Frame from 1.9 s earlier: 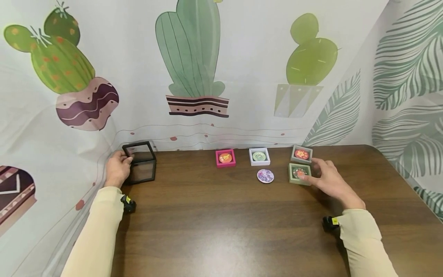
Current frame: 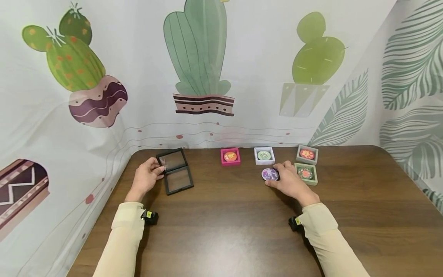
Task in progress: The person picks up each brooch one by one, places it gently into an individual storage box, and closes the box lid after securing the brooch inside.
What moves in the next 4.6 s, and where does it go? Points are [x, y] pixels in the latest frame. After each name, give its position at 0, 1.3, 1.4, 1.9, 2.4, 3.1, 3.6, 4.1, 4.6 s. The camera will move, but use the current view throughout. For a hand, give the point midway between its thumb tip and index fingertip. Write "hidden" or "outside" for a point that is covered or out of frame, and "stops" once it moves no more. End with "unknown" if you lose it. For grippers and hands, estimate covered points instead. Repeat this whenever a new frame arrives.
black hinged display box: [176, 171] [202, 182] [203, 182] stops
round purple brooch: [270, 175] [270, 175] [269, 175] [269, 175] [270, 175] [261, 174] [249, 173] [236, 175] [223, 180]
left hand: [160, 166] [184, 176] [186, 176] [188, 177] [194, 192] stops
right hand: [265, 174] [264, 176] [265, 175] [265, 176] [265, 176] [256, 175] [245, 174] [233, 177] [219, 181]

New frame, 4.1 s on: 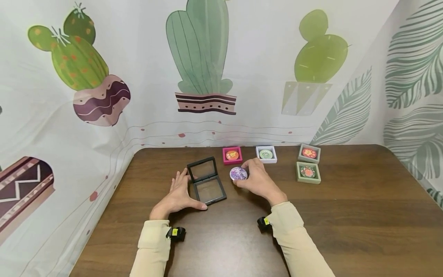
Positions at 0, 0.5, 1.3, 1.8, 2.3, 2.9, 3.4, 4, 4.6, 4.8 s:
round purple brooch: [238, 174] [225, 178] [213, 185] [212, 187] stops
right hand: [234, 175] [220, 179] [209, 186] [207, 188] [206, 188] [209, 176] [210, 173] stops

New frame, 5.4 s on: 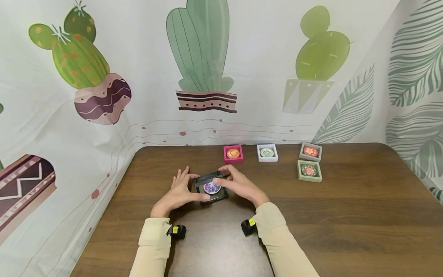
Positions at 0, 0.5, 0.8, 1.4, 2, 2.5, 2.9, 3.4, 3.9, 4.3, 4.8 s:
black hinged display box: [211, 188] [211, 188] [210, 187] [209, 188] [209, 188] [209, 188] [209, 187] [209, 188] [210, 188] [214, 187] [225, 185]
round purple brooch: [212, 186] [212, 186] [212, 186] [212, 186] [212, 186] [212, 186] [211, 187] [211, 186] [212, 186] [216, 185] [228, 185]
right hand: [212, 175] [213, 178] [213, 181] [211, 183] [211, 185] [211, 186] [210, 185] [208, 185] [210, 184] [213, 184] [224, 183]

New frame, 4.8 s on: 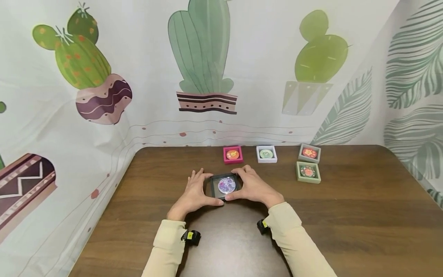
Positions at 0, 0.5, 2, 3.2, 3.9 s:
black hinged display box: [225, 186] [240, 182] [261, 178] stops
round purple brooch: [227, 185] [242, 181] [262, 177] stops
left hand: [213, 188] [228, 183] [247, 178] stops
right hand: [223, 184] [240, 180] [260, 176] stops

